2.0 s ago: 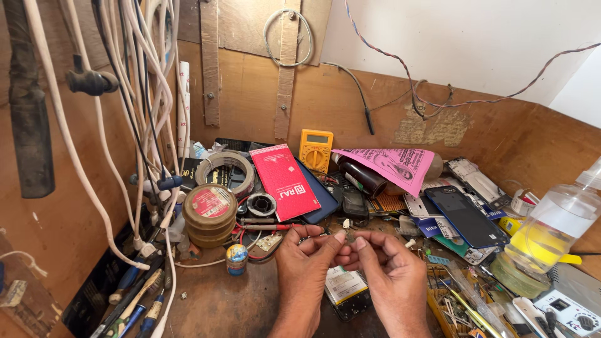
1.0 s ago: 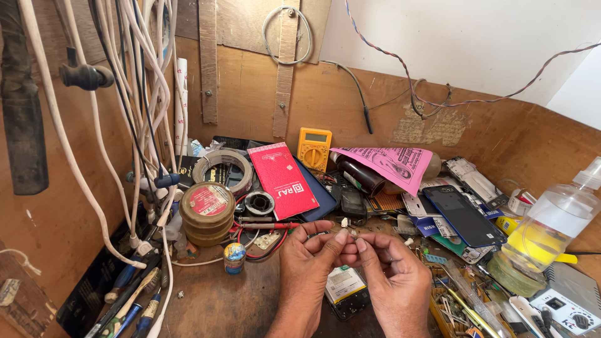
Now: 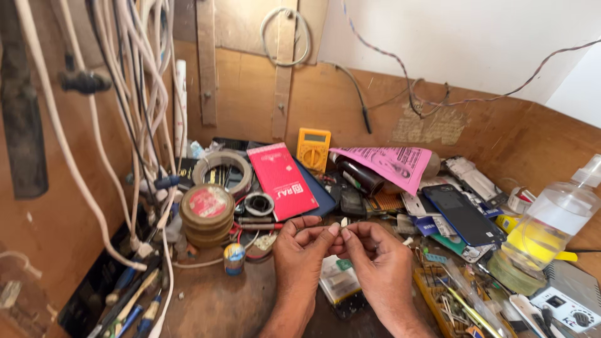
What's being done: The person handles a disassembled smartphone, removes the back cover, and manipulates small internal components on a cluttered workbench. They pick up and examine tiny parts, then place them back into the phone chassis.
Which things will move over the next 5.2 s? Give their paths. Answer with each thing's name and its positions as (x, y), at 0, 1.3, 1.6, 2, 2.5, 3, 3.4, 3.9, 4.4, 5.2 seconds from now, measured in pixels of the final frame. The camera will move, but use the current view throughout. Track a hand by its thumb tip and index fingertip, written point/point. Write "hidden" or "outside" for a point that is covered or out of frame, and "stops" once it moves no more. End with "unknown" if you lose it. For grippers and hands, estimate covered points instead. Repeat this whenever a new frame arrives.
tiny metal phone connector: (341, 228) (344, 216) (343, 217) (343, 217) (345, 216) (345, 215) (344, 216) hidden hidden hidden
left hand: (333, 224)/(318, 217) (336, 209)/(322, 202) (336, 208)/(322, 202) (337, 209)/(322, 202) (337, 209)/(323, 201) (339, 212)/(324, 201) (339, 213)/(325, 201) (319, 203)/(311, 200) stops
right hand: (347, 232)/(342, 230) (352, 217)/(346, 214) (351, 217)/(345, 215) (350, 219)/(345, 216) (354, 218)/(347, 214) (353, 219)/(347, 214) (350, 220)/(347, 216) (363, 233)/(364, 231) (351, 248)/(355, 247) (361, 232)/(365, 232)

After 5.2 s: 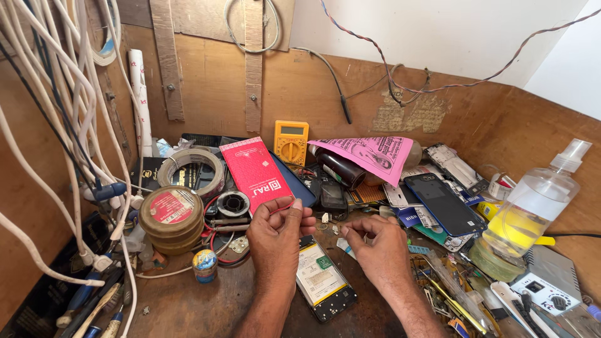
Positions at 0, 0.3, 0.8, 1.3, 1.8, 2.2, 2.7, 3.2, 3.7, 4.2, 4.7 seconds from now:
clear plastic component strip: (453, 284) (453, 284) (453, 284) (453, 284) (458, 284) (478, 292) (468, 272) stops
left hand: (298, 204)/(293, 202) (314, 209)/(315, 214) (348, 217)/(345, 237) (391, 244)/(390, 239) (409, 277)/(407, 278) (430, 289)/(410, 305) (420, 278)/(405, 291) (397, 267)/(382, 282) (345, 248)/(329, 260) (326, 263)/(312, 257) (307, 284)/(283, 259)
right hand: (344, 231)/(349, 231) (357, 221)/(358, 217) (474, 268)/(473, 264) (484, 309)/(496, 287) (480, 311)/(490, 302) (497, 326)/(505, 320) (470, 331)/(485, 326) (475, 326)/(487, 324) (438, 309)/(458, 308) (427, 318)/(453, 303) (357, 323)/(377, 292)

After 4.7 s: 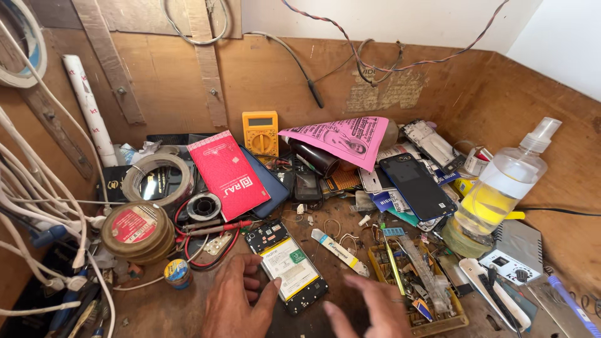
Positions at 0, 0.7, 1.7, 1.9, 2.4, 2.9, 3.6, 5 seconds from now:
yellow tray of small parts: (416, 287) (416, 287) (390, 283) (391, 283) (390, 282) (396, 281) (395, 280) (394, 276)
clear plastic component strip: (424, 273) (424, 273) (424, 273) (424, 273) (406, 262) (417, 260) (434, 260) (427, 253)
left hand: (280, 279)/(256, 256) (294, 267)/(277, 244) (367, 295)/(353, 276) (364, 286)/(351, 271) (378, 278)/(362, 277) (379, 278)/(366, 280) (375, 276)/(368, 276) (394, 298)/(395, 292)
right hand: (332, 311)/(352, 279) (368, 307)/(378, 287) (427, 303)/(430, 286) (430, 293)/(432, 279) (402, 280)/(416, 280) (423, 277)/(423, 278) (438, 278)/(442, 280) (419, 297)/(433, 289)

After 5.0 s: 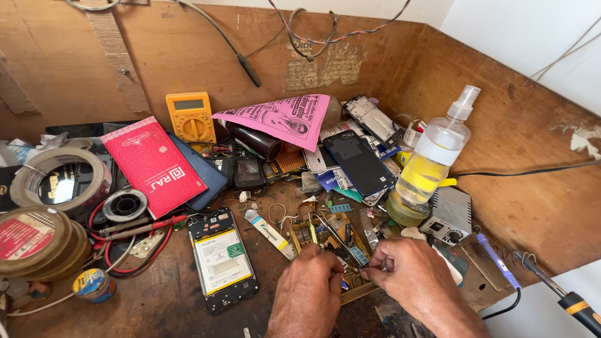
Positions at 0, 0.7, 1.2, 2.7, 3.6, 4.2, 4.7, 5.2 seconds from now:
tiny dark spare component: hidden hidden hidden hidden hidden hidden (363, 259) (348, 243)
left hand: (335, 281)/(336, 274) (335, 283)/(337, 277) (334, 282)/(336, 278) (328, 276)/(329, 267) (326, 278)/(328, 268) (326, 278)/(328, 268) (340, 271)/(338, 258) (340, 255)/(341, 258)
right hand: (362, 276)/(375, 266) (367, 277)/(364, 267) (370, 269)/(371, 257) (371, 274)/(370, 266) (369, 278)/(363, 274) (371, 280)/(362, 275) (376, 267)/(362, 255) (357, 249)/(355, 243)

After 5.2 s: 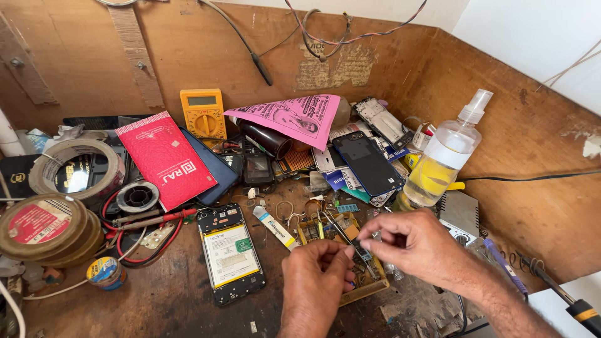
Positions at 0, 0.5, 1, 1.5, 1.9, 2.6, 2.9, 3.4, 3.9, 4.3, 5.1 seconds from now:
tiny dark spare component: (358, 240) (348, 239) (343, 243) (357, 237) hidden hidden hidden hidden hidden hidden hidden
left hand: (349, 252)/(350, 255) (337, 244)/(344, 256) (335, 243)/(342, 258) (325, 241)/(331, 252) (320, 254)/(321, 247) (354, 261)/(356, 245) (372, 273)/(371, 246) (365, 267)/(361, 240) (344, 252)/(354, 241) (347, 249)/(343, 251) (363, 241)/(351, 226)
right hand: (367, 247)/(364, 241) (360, 245)/(352, 236) (353, 244)/(348, 240) (365, 241)/(361, 237) (384, 247)/(381, 244) (396, 247)/(390, 237) (405, 246)/(405, 235) (402, 248)/(401, 240) (398, 252)/(396, 242) (393, 254)/(392, 244) (390, 261)/(381, 246)

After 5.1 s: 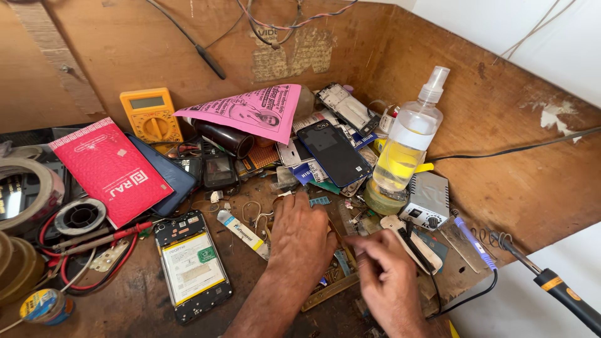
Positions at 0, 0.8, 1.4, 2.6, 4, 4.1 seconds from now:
left hand: (329, 237)/(317, 222) (315, 235)/(308, 227) (314, 242)/(305, 224) stops
right hand: (358, 254)/(348, 239) (358, 250)/(351, 237) (355, 258)/(336, 242) (350, 253)/(332, 239) (330, 250)/(336, 241) (329, 248)/(335, 242)

